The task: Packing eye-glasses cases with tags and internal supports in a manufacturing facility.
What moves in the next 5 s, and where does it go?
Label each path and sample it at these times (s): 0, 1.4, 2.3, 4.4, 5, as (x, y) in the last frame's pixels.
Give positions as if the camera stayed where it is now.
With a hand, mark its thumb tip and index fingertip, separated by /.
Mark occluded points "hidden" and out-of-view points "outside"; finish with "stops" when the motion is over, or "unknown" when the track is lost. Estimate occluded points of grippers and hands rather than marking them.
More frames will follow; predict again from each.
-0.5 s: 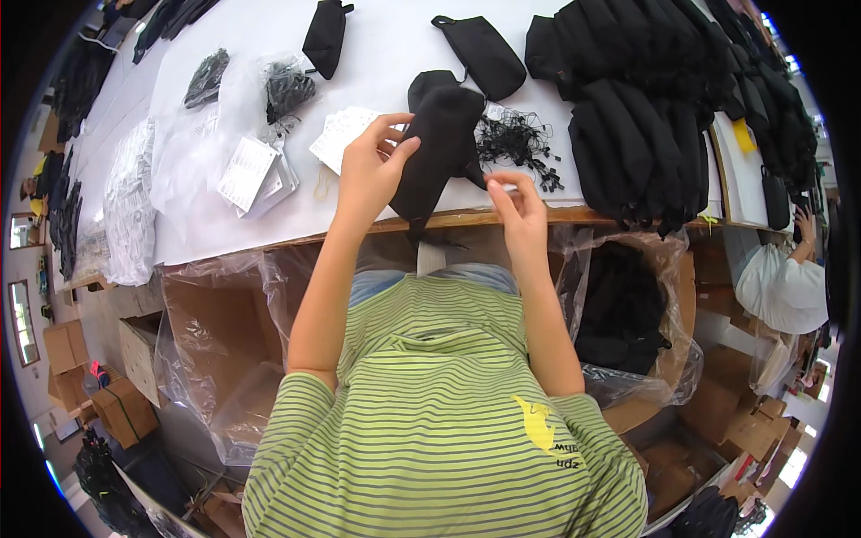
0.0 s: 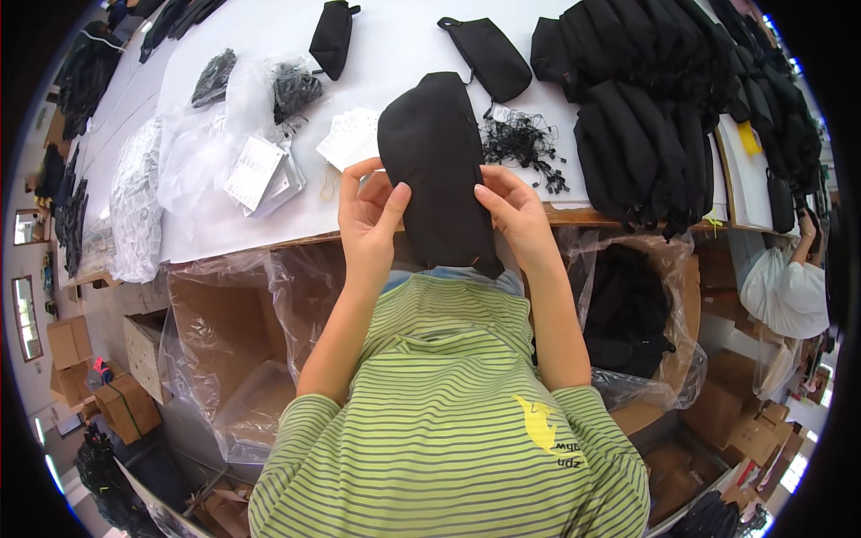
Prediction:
black zippered glasses case: (433, 175) (437, 227) (434, 236) (390, 276) (429, 283)
black hang tag with white label: hidden hidden hidden (534, 256) (541, 191)
left hand: (406, 186)/(382, 156) (420, 249)/(439, 230) (422, 260)/(435, 242) (367, 306)/(367, 291) (392, 313)/(396, 296)
right hand: (482, 182)/(472, 170) (470, 231)/(460, 215) (461, 231)/(456, 220) (531, 255)/(530, 250) (533, 196)/(523, 193)

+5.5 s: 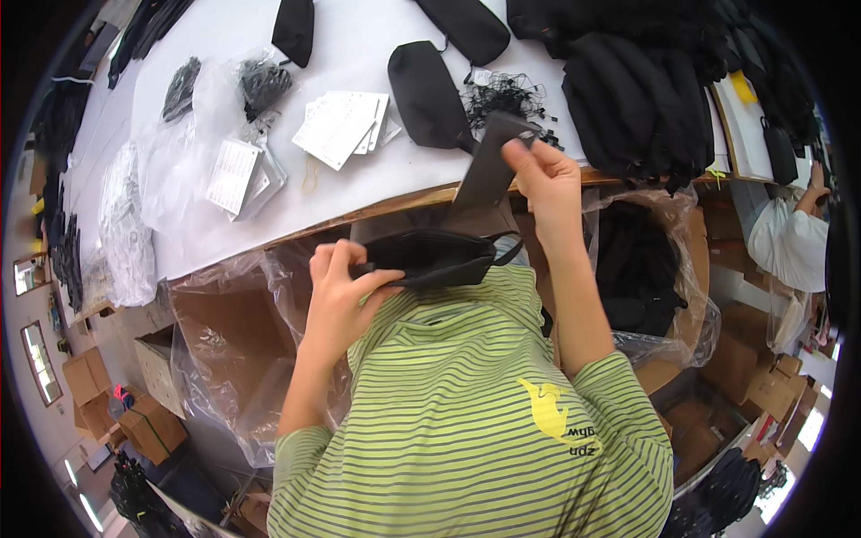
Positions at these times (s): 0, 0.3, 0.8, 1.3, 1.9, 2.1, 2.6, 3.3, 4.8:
black zippered glasses case: (425, 260) (433, 267) (432, 260) (448, 246) (420, 191) (382, 192) (385, 189) (393, 185) (404, 209)
black hang tag with white label: (492, 161) (430, 248) hidden hidden hidden hidden hidden hidden hidden
left hand: (393, 291)/(395, 270) (414, 279)/(421, 262) (418, 212)/(412, 203) (393, 133)/(388, 130) (378, 199)/(334, 156) (392, 221)/(396, 183) (367, 188)/(385, 176) (383, 192)/(396, 177) (387, 183)/(405, 174)
right hand: (504, 152)/(516, 178) (442, 264)/(462, 248) (464, 292)/(465, 265) (472, 268)/(478, 251) (463, 236)/(458, 214) (440, 239)/(439, 209) (451, 241)/(456, 215) (469, 226)/(469, 217) (460, 242)/(455, 230)

